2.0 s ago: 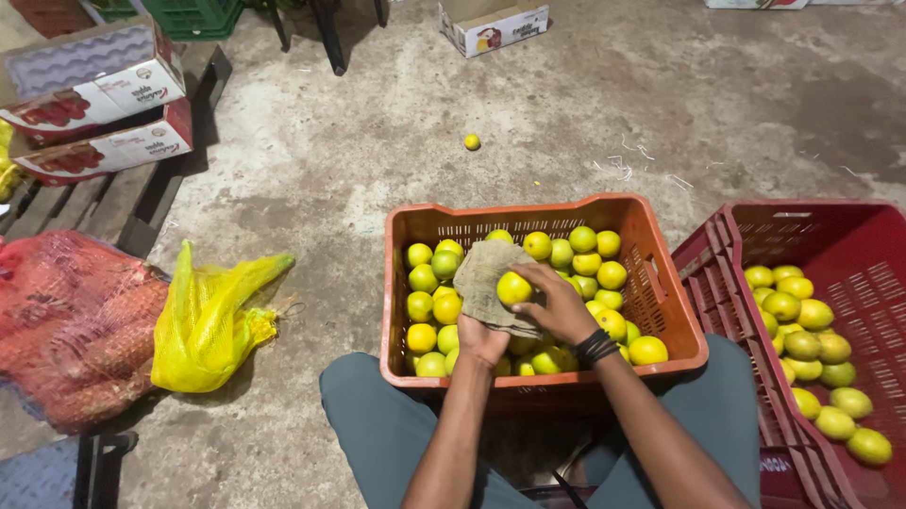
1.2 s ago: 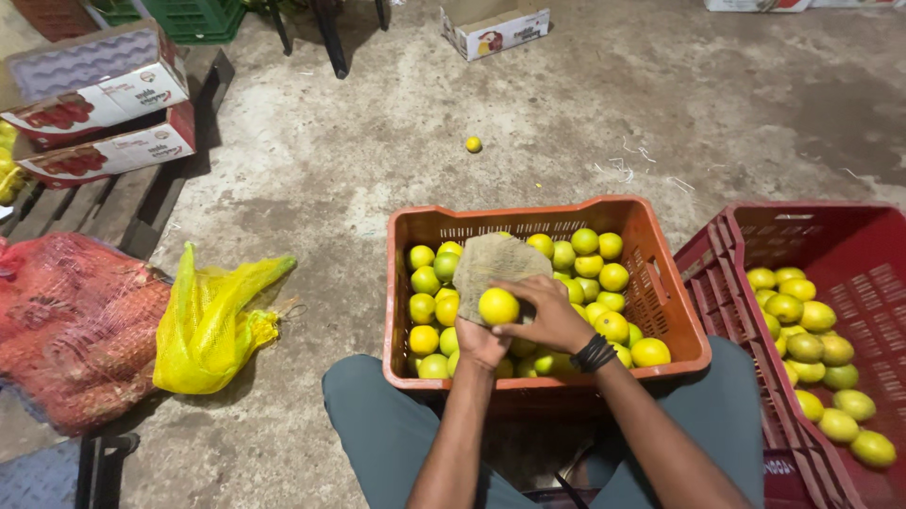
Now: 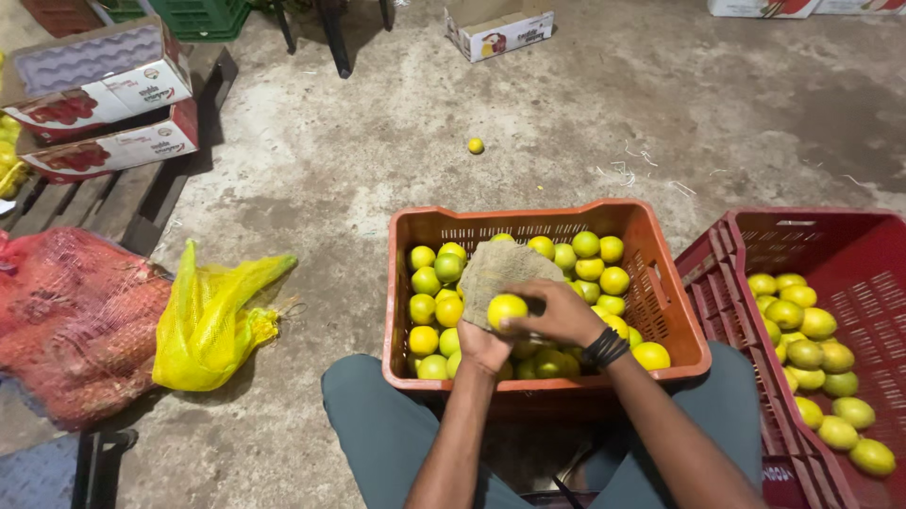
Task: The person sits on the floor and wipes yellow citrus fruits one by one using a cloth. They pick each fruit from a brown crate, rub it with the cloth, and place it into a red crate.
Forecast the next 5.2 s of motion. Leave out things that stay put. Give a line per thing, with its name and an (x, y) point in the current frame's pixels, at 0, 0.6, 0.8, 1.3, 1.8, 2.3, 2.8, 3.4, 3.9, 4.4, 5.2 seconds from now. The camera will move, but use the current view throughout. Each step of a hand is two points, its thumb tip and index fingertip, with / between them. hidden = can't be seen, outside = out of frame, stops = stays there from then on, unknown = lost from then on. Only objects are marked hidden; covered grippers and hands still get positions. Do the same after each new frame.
grey-beige cloth: (504, 280) (501, 287) (497, 290) (497, 292) (503, 293) (508, 280) (498, 289) (514, 295) (505, 293) (483, 283) (495, 287)
yellow citrus fruit: (507, 312) (513, 298) (513, 284) (514, 283) (520, 283) (501, 319) (519, 289) (566, 267) (681, 300) (806, 337) (806, 337)
left hand: (472, 288)/(495, 270) (470, 291)/(496, 271) (470, 292)/(493, 270) (470, 294)/(492, 272) (484, 295)/(504, 276) (477, 293)/(498, 279) (479, 292)/(498, 274) (481, 292)/(504, 277) (468, 291)/(489, 274) (441, 292)/(459, 269) (450, 291)/(471, 269)
right hand: (508, 325)/(504, 290) (520, 287)/(524, 269) (514, 310)/(515, 270) (510, 305)/(514, 266) (514, 300)/(526, 262) (498, 331)/(495, 298) (510, 306)/(517, 275) (555, 287)/(563, 249) (729, 271)/(746, 258) (536, 317)/(534, 277) (561, 302)/(554, 284)

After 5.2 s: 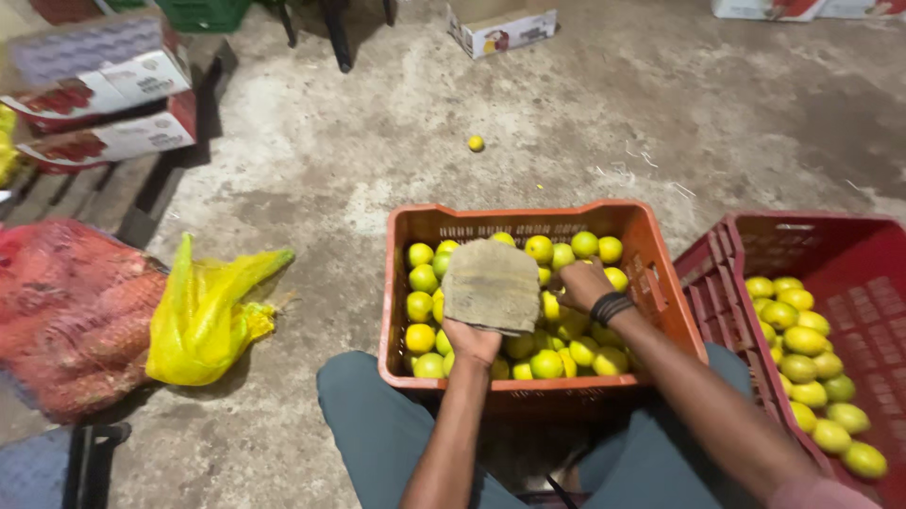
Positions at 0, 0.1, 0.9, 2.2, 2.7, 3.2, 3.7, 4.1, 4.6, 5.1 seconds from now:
yellow citrus fruit: hidden hidden (546, 269) (503, 299) (499, 288) (506, 296) (508, 316) (516, 304) (510, 290) (515, 271)
left hand: (446, 289)/(468, 267) (441, 288)/(463, 266) (458, 285)/(480, 266) (464, 285)/(486, 269) (462, 289)/(480, 268) (466, 287)/(489, 269) (482, 289)/(504, 276) (475, 289)/(496, 272) (473, 288)/(496, 273) (483, 289)/(507, 276)
right hand: (558, 301)/(551, 283) (551, 306)/(540, 276) (547, 285)/(555, 250) (503, 298)/(506, 276) (504, 299)/(507, 264) (507, 291)/(513, 270) (501, 326)/(501, 293) (506, 319)/(507, 283) (504, 315)/(506, 277) (505, 292)/(523, 247)

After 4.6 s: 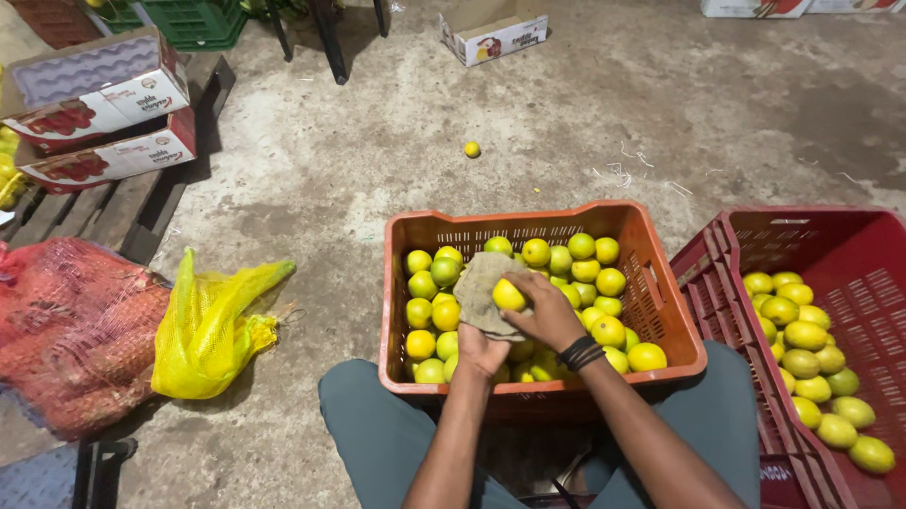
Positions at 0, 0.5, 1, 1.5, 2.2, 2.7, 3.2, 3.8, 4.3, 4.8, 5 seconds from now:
grey-beige cloth: (491, 296) (498, 299) (492, 293) (496, 296) (505, 304) (511, 316) stops
yellow citrus fruit: (510, 293) (515, 273) (514, 278) (517, 282) (509, 300) (520, 287) (527, 283) (525, 304) (518, 298) (517, 304) (515, 306)
left hand: (474, 292)/(496, 276) (483, 292)/(507, 280) (476, 289)/(497, 273) (479, 292)/(499, 277) (486, 297)/(508, 287) (492, 299)/(514, 290) (495, 305)/(519, 295) (496, 300)/(516, 288) stops
right hand: (504, 318)/(505, 280) (505, 294)/(522, 249) (507, 302)/(508, 266) (505, 307)/(516, 268) (508, 315)/(512, 279) (514, 311)/(519, 268) (520, 307)/(527, 264) (515, 321)/(515, 275) (513, 317)/(513, 279) (512, 323)/(504, 286) (508, 319)/(504, 277)

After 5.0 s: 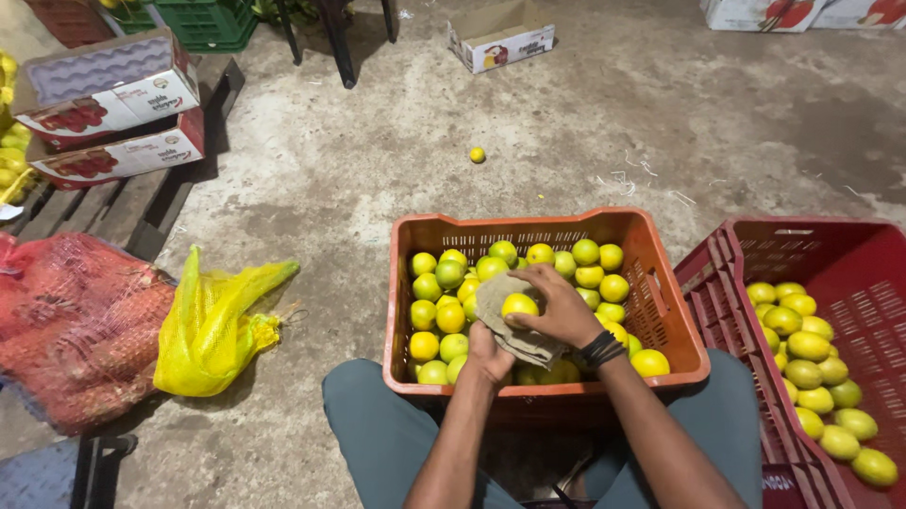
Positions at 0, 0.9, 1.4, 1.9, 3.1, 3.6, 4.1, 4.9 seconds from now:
grey-beige cloth: (514, 317) (508, 314) (513, 295) (509, 296) (503, 305) (502, 298) (510, 295) (519, 298)
yellow citrus fruit: (520, 310) (517, 298) (512, 315) (513, 316) (525, 288) (514, 302) (510, 325) (510, 316)
right hand: (513, 323)/(509, 281) (523, 319)/(507, 269) (509, 332)/(512, 295) (515, 335)/(513, 296) (518, 306)/(529, 268) (511, 318)/(515, 282) (506, 341)/(502, 301) (508, 333)/(515, 289)

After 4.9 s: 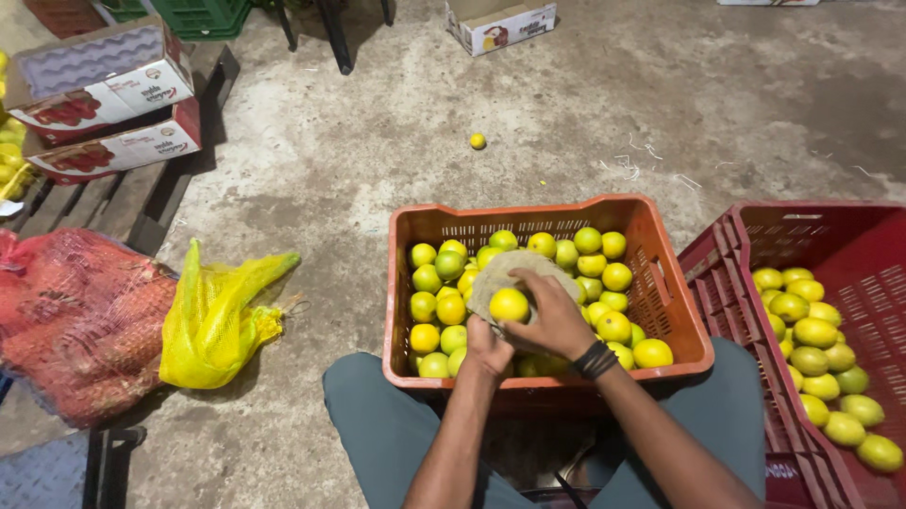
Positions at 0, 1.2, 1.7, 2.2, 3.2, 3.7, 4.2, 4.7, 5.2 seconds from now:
grey-beige cloth: (520, 287) (510, 301) (512, 299) (513, 299) (488, 279) stops
yellow citrus fruit: (510, 307) (524, 304) (523, 309) (519, 314) (511, 286) (515, 292) (514, 286) (531, 324) (865, 328)
left hand: (488, 292)/(507, 278) (497, 300)/(517, 290) (498, 298)/(518, 288) (496, 296)/(517, 286) (471, 289)/(493, 272) (476, 288)/(496, 268) (474, 287)/(492, 266) (464, 284)/(481, 263) (458, 284)/(478, 263)
right hand: (508, 324)/(515, 279) (516, 309)/(517, 283) (518, 323)/(513, 287) (516, 330)/(511, 290) (508, 302)/(512, 267) (507, 307)/(517, 266) (508, 305)/(516, 260) (526, 342)/(528, 299) (880, 324)/(881, 323)

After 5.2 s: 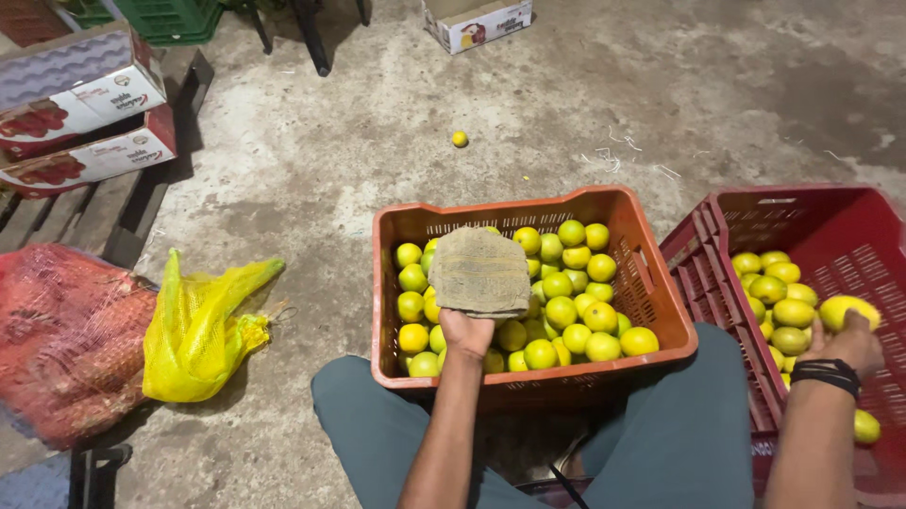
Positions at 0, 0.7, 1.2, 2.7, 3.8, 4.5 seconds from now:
left hand: (448, 282)/(468, 261) (427, 289)/(443, 260) (430, 287)/(447, 260) (463, 281)/(483, 263) stops
right hand: (864, 309)/(865, 309) (510, 332)/(521, 294) (524, 316)/(526, 293) (497, 288)/(502, 270) (495, 307)/(497, 284) (501, 297)/(492, 269)

